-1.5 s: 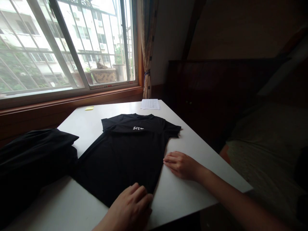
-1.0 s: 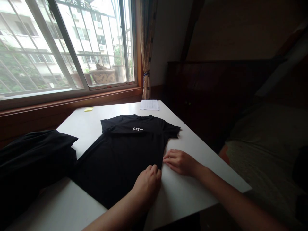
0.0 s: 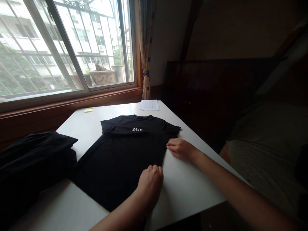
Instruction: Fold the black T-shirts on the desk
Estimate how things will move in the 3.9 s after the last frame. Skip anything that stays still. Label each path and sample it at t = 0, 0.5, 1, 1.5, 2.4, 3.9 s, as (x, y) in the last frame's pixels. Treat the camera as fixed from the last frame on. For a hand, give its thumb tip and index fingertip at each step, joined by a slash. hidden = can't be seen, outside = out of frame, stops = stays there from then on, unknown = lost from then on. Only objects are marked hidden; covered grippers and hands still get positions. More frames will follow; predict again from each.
left hand: (156, 177)/(160, 177) (159, 182)/(158, 184) (170, 172)/(169, 157) (171, 172)/(169, 158) (170, 177)/(169, 160) (176, 229)/(176, 197)
right hand: (171, 149)/(167, 149) (173, 151)/(166, 148) (174, 151)/(167, 148) (177, 139)/(173, 139) (169, 139)/(170, 140) (171, 139)/(171, 140)

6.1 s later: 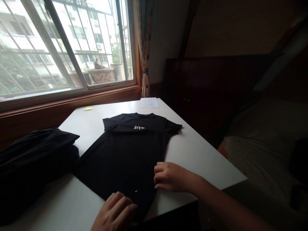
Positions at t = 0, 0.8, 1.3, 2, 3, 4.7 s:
left hand: (133, 210)/(138, 210) (135, 212)/(137, 203) (128, 210)/(137, 203) (134, 217)/(136, 224) (144, 200)/(148, 206) (130, 202)/(135, 210)
right hand: (157, 189)/(158, 187) (142, 199)/(143, 199) (153, 180)/(153, 184) (162, 169)/(163, 172) (172, 171)/(162, 165) (178, 147)/(168, 145)

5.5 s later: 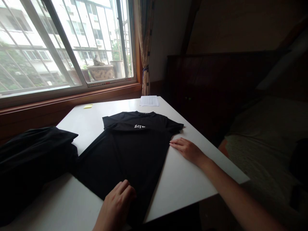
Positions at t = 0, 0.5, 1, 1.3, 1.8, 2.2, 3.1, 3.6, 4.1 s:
right hand: (178, 146)/(169, 145) (178, 146)/(169, 144) (178, 146)/(169, 144) (179, 144)/(171, 140) (175, 138)/(170, 132) (177, 136)/(173, 134) (171, 137)/(170, 137) (172, 137)/(172, 139) (174, 139)/(173, 141)

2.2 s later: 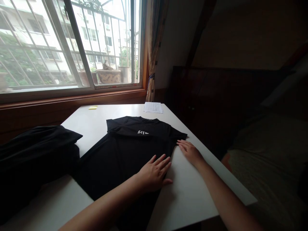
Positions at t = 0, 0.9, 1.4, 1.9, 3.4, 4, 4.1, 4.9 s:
left hand: (173, 186)/(172, 164) (172, 187)/(172, 167) (174, 192)/(172, 168) (173, 195)/(173, 171) (174, 214)/(176, 182) (160, 229)/(169, 209) outside/(169, 211) (142, 226)/(142, 229)
right hand: (180, 146)/(176, 143) (174, 147)/(173, 147) (175, 147)/(175, 149) (177, 149)/(176, 151) (176, 150)/(172, 150) stops

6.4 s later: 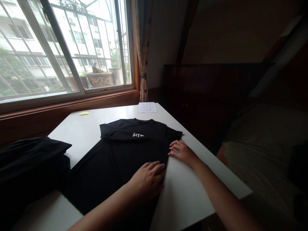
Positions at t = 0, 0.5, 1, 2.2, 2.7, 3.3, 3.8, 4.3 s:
left hand: (165, 187)/(167, 175) (169, 188)/(169, 168) (168, 200)/(168, 175) (168, 196)/(170, 178) (166, 192)/(169, 177) (169, 198)/(171, 181) (169, 199)/(167, 193) (167, 197)/(167, 194)
right hand: (169, 153)/(170, 150) (172, 149)/(169, 150) (173, 148)/(169, 149) (170, 151)/(169, 150) (168, 154)/(170, 155) (170, 150)/(172, 149) stops

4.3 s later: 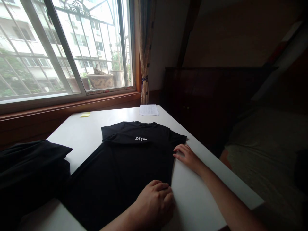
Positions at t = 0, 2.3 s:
black T-shirt with white lettering: (133, 164) (143, 187)
right hand: (175, 154)/(175, 153) (175, 145)/(173, 143)

